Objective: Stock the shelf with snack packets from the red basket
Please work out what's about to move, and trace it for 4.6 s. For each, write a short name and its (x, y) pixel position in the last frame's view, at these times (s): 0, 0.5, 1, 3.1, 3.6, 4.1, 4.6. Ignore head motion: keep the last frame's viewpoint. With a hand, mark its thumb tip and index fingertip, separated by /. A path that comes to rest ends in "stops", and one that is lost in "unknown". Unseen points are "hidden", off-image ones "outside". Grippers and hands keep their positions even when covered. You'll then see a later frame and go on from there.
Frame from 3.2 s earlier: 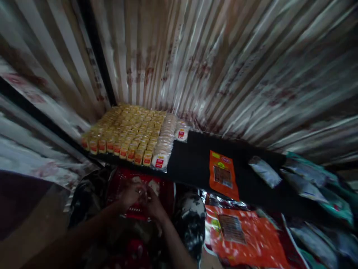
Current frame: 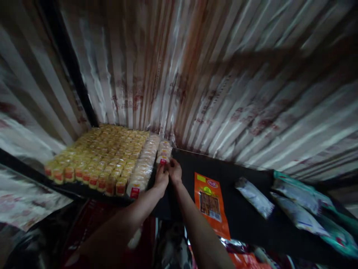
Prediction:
white round snack packet with red label: hidden hidden hidden (117, 235) (142, 236) (162, 208) (166, 176)
right hand: (167, 163)/(168, 160) (168, 160)/(168, 157) (171, 162)/(174, 160) (125, 232)/(129, 216) (146, 236)/(148, 228) (170, 214)/(174, 199) (171, 179)/(170, 177)

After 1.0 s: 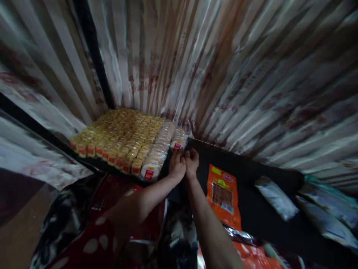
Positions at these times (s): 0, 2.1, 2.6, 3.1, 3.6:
white round snack packet with red label: hidden (131, 208) (157, 214) (176, 194) (181, 164)
right hand: (187, 152)/(190, 150) (138, 206)/(142, 194) (160, 215)/(161, 208) (184, 201)/(189, 188) (185, 168)/(185, 165)

